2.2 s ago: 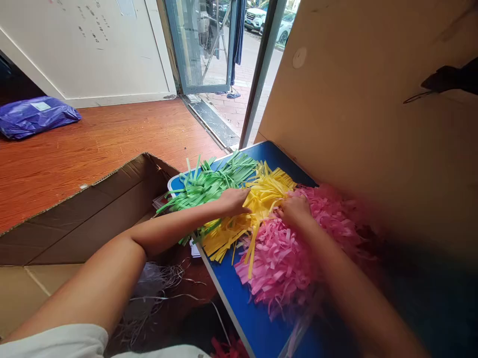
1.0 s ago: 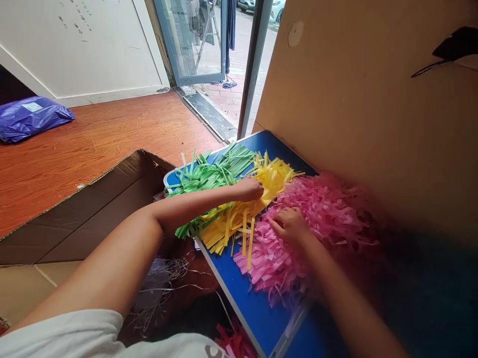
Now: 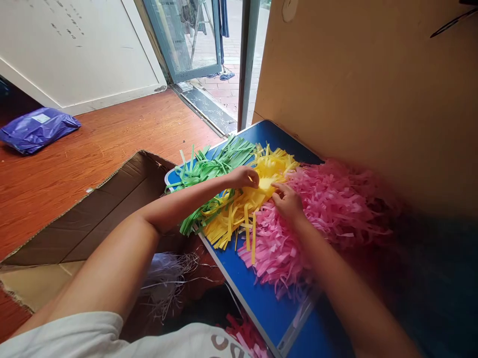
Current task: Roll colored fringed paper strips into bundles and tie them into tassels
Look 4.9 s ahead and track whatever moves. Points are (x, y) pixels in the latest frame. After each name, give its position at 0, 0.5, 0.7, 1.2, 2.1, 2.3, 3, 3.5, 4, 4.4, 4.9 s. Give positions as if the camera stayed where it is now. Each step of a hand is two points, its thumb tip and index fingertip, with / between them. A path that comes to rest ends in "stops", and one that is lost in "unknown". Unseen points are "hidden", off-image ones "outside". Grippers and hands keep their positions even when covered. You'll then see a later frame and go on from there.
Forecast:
yellow fringed paper strip: (264, 185) (264, 186) (261, 177) (272, 73) (392, 345) (348, 348) (337, 349) (328, 333) (333, 338) (338, 343) (335, 331)
left hand: (260, 188)/(257, 186) (258, 187)/(258, 183) (250, 174)/(253, 172) (253, 21)/(261, 13) outside outside outside (312, 307)/(304, 303) (320, 313)/(319, 304) (317, 340)/(316, 327) (321, 317)/(309, 307)
right hand: (274, 194)/(269, 186) (266, 205)/(262, 192) (256, 202)/(255, 196) (246, 210)/(252, 198) outside outside outside (353, 348)/(346, 342) (363, 355)/(365, 354) outside (354, 357)/outside

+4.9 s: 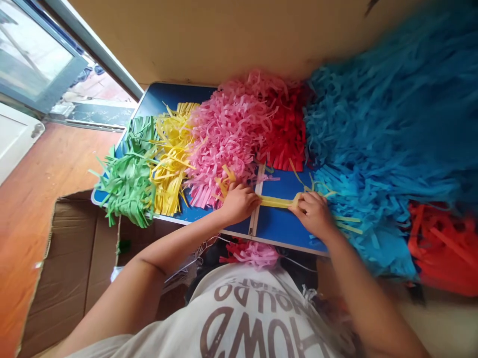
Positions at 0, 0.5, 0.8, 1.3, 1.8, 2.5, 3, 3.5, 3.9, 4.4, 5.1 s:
yellow fringed paper strip: (276, 202) (275, 202) (275, 200) (276, 201) (275, 203) (276, 203) (277, 201) (273, 203) (275, 205) (280, 204) (278, 212)
left hand: (261, 201)/(257, 202) (261, 196)/(253, 201) (262, 196)/(259, 195) (268, 201)/(265, 202) (258, 203)/(258, 204) (257, 199)/(254, 200) (271, 203)/(265, 204) (266, 204)/(264, 204) (260, 203)/(259, 204) (264, 205)/(266, 204) (273, 210)/(276, 207)
right hand: (290, 205)/(292, 209) (289, 199)/(295, 208) (290, 196)/(295, 200) (282, 200)/(283, 203) (292, 204)/(292, 208) (294, 202)/(297, 205) (284, 200)/(284, 204) (283, 202)/(280, 206) (292, 203)/(295, 207) (293, 202)/(292, 204) (280, 207)/(275, 215)

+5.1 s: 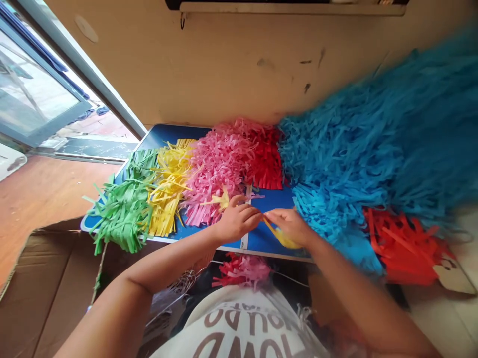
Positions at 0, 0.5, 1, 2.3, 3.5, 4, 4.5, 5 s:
yellow fringed paper strip: (265, 219) (261, 254) (250, 255) (239, 253) (245, 254) (242, 259) (252, 264) (274, 277)
left hand: (260, 217)/(263, 215) (266, 218)/(268, 218) (270, 223)/(269, 220) (259, 218)/(260, 222) (266, 232)/(266, 233) (264, 237)/(263, 237) (282, 243)/(278, 244) (301, 255)/(298, 253)
right hand: (266, 214)/(263, 222) (270, 216)/(271, 221) (273, 215)/(274, 220) (275, 211)/(274, 208) (272, 233)/(274, 232) (268, 237)/(269, 236) (286, 246)/(283, 240) (303, 255)/(299, 254)

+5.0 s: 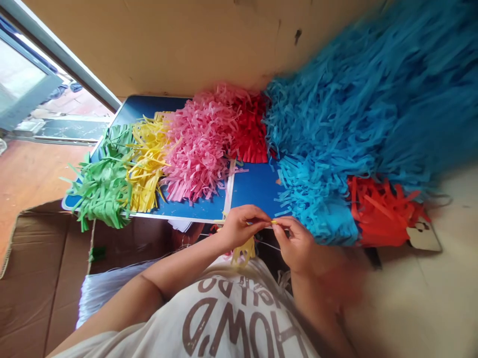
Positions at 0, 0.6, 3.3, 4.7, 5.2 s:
yellow fringed paper strip: (245, 245) (251, 250) (241, 264) (230, 267) (230, 243)
thin white string: (269, 245) (269, 245) (305, 279) (258, 233) (223, 238)
left hand: (272, 223)/(270, 223) (273, 230)/(275, 231) (263, 248)/(264, 251) (257, 241)/(255, 234) (248, 255)/(245, 261)
right hand: (276, 224)/(272, 224) (282, 231)/(275, 228) (362, 270)/(347, 260) (263, 233)/(261, 234) unknown

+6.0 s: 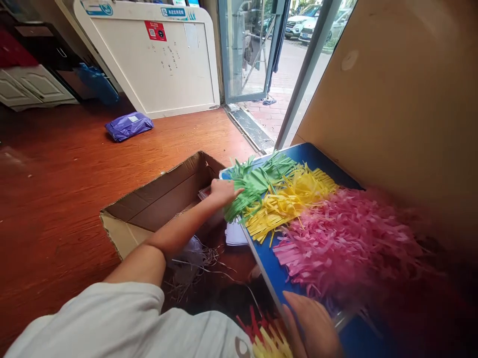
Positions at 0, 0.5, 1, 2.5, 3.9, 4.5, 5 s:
green fringed paper strip: (254, 182) (260, 181) (264, 177) outside outside outside outside
left hand: (242, 188)/(232, 185) (257, 190)/(255, 187) (264, 172)/(263, 169) (346, 342)/outside (333, 348)/outside (349, 348)/(337, 338) (348, 345)/(349, 336)
right hand: (289, 314)/(284, 299) (292, 322)/(287, 308) (297, 334)/(291, 318) outside outside outside outside

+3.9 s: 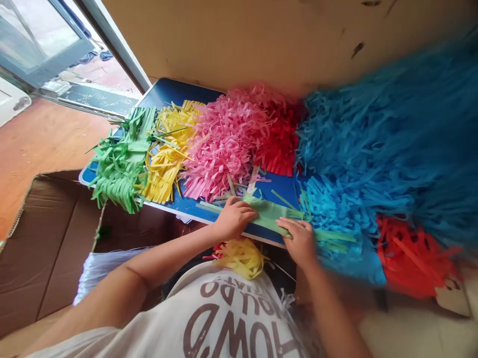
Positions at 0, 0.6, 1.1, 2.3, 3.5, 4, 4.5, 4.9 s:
left hand: (249, 217)/(259, 216) (257, 208)/(252, 210) (256, 207)/(256, 202) (258, 204)/(252, 207) (261, 205)/(258, 207) (254, 205)/(251, 205) (255, 204)/(249, 205) (260, 211)/(256, 211)
right hand: (285, 229)/(276, 225) (284, 211)/(286, 218) (284, 211)/(287, 216) (287, 213)/(288, 219) (276, 208)/(274, 208) (286, 211)/(286, 215) (286, 210)/(288, 217) (279, 213)/(277, 213)

